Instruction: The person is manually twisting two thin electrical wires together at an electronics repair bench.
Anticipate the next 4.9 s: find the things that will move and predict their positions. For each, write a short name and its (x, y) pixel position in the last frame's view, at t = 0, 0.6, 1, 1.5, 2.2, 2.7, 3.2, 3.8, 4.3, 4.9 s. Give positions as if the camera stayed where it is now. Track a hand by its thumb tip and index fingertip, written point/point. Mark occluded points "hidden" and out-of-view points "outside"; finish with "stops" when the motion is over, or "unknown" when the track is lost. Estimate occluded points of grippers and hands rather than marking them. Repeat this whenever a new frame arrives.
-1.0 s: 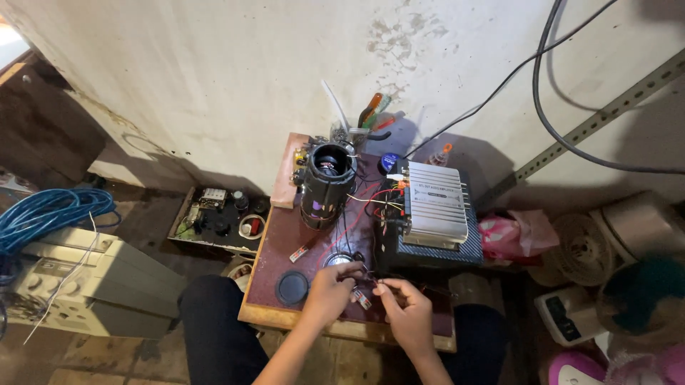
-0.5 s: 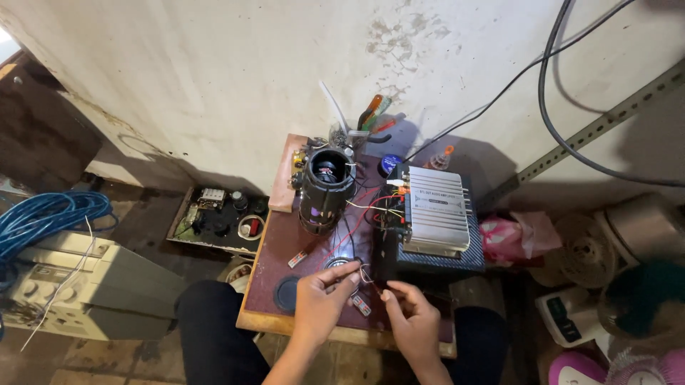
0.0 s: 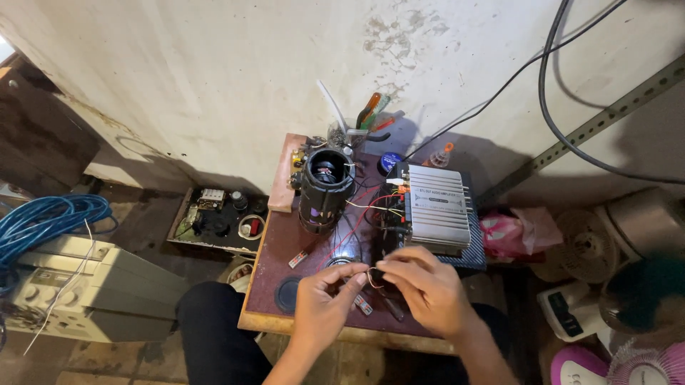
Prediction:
thin red wire: (356, 231) (356, 232) (356, 234) (348, 229) (355, 232) (360, 219) (352, 198) (372, 200) (378, 201) (379, 201)
thin black wire: (358, 248) (356, 245) (347, 241) (341, 240) (343, 247) (351, 227) (337, 236) (362, 228) (367, 232) (373, 228)
left hand: (364, 276)/(367, 269) (373, 282)/(374, 272) (366, 274)/(365, 276) (356, 269)/(357, 276) (368, 287)/(363, 286) (366, 257)/(357, 264) (329, 173)/(333, 150) (366, 199)/(373, 199) (366, 200)/(378, 201) (369, 204)/(375, 203)
right hand: (390, 274)/(379, 262) (377, 268)/(371, 268) (373, 277)/(368, 258) (365, 272)/(366, 271) (348, 156)/(349, 162) (380, 172)/(378, 170) (362, 181)/(359, 175) (379, 207)/(379, 198) (381, 203)/(378, 202) (415, 194)/(418, 200)

